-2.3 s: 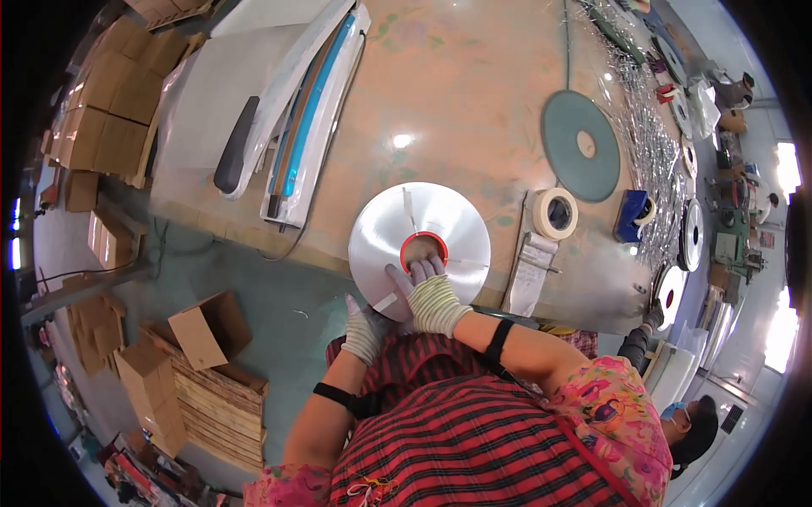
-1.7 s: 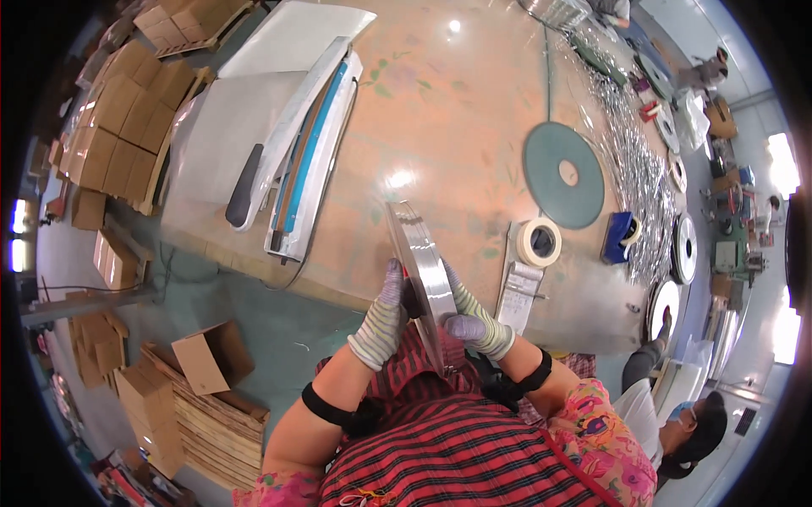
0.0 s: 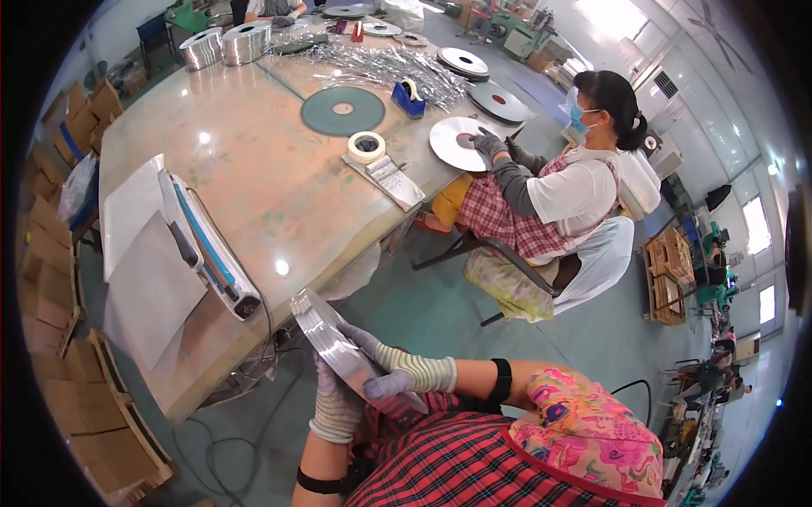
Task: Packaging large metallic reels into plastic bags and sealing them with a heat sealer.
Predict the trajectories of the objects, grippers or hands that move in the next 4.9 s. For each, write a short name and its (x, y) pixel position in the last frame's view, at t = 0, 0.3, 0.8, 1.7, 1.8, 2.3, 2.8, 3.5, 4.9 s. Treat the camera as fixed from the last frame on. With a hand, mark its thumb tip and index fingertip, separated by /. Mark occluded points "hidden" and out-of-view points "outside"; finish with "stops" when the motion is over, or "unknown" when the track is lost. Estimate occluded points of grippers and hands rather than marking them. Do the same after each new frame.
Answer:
stack of silver reels with red core: (353, 355) (347, 353) (357, 337) (367, 307) (370, 304) (350, 291) (331, 252) (316, 211) (307, 421)
left hand: (309, 357)/(347, 335) (307, 360)/(340, 333) (322, 346)/(344, 320) (346, 309)/(371, 299) (349, 306)/(371, 295) (328, 288)/(353, 282) (310, 244)/(339, 250) (301, 206)/(324, 216) outside

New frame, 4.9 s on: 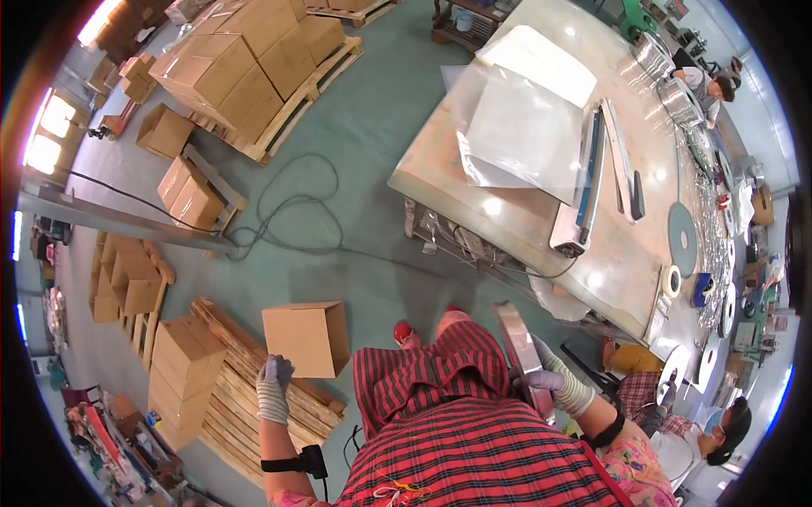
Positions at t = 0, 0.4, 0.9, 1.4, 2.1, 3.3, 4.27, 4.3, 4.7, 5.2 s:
stack of silver reels with red core: (524, 359) (388, 217) (339, 43) (436, 27) (393, 116) (416, 69) (465, 15) (462, 14) (455, 31) (462, 51)
clear plastic bag: (518, 129) (518, 129) (518, 129) (518, 129) (522, 114) (521, 136) (521, 134) (522, 134) (519, 134) (527, 104)
left hand: (273, 355)/(280, 360) (255, 222)/(265, 226) (209, 188)/(211, 195) (411, 46)/(413, 44) (499, 114)/(524, 109) (480, 93)/(481, 93) (472, 105)/(485, 119) (478, 106)/(489, 121) (485, 109)/(492, 125) (490, 82)/(506, 99)
right hand: (532, 375)/(529, 332) (388, 257)/(400, 202) (306, 53)/(337, 44) (396, 14)/(451, 46) (378, 84)/(395, 150) (415, 44)/(430, 101) outside/(467, 24) outside/(465, 24) outside/(452, 35) (399, 16)/(445, 41)

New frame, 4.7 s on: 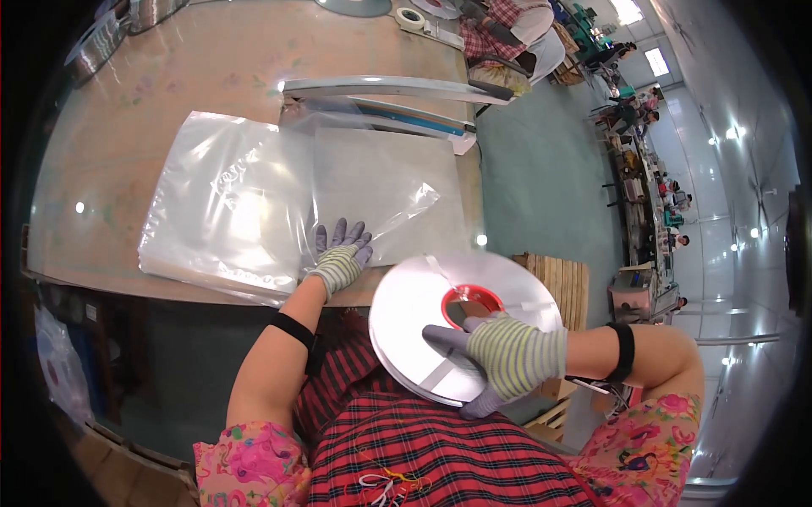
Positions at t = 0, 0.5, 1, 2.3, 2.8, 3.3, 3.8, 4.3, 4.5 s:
stack of silver reels with red core: (467, 319) (447, 301) (459, 309) (474, 351) (459, 361) (442, 375) (507, 297) (382, 209) (391, 216)
clear plastic bag: (368, 203) (376, 202) (390, 216) (493, 323) (474, 359) (450, 377) (504, 301) (390, 217) (396, 222)
left hand: (367, 252)/(365, 237) (390, 257)/(397, 231) (408, 281)/(412, 256) (487, 373)/(505, 366) (532, 391)/(541, 385) (464, 299)/(464, 293) (480, 297)/(473, 268) (341, 253)/(339, 243) (354, 254)/(347, 252)
right hand: (476, 406)/(438, 327) (474, 388)/(418, 334) (466, 396)/(426, 331) (452, 427)/(449, 380) (441, 352)/(449, 342) (447, 384)/(452, 357) (476, 347)/(494, 294) (399, 279)/(376, 221) (394, 278)/(377, 220)

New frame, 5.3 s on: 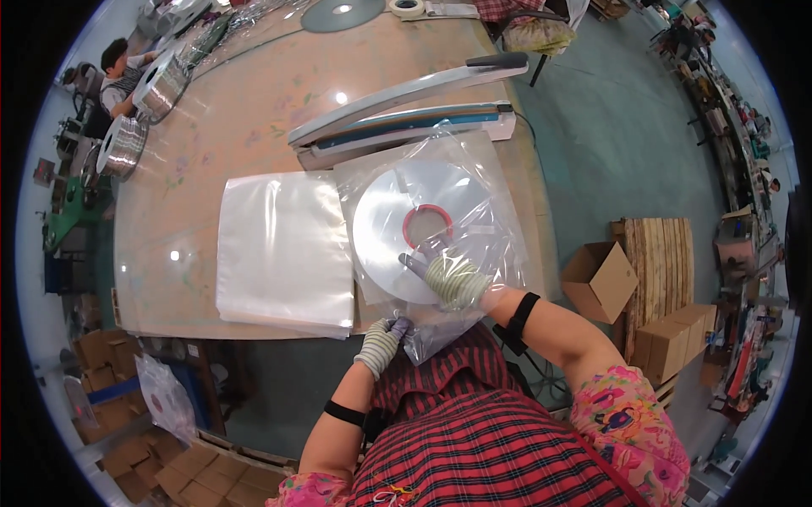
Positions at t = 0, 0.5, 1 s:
left hand: (407, 320)/(407, 322) (393, 327)/(393, 325) (329, 196)/(316, 198)
right hand: (439, 290)/(407, 253) (492, 299)/(498, 267) (481, 308)/(470, 306)

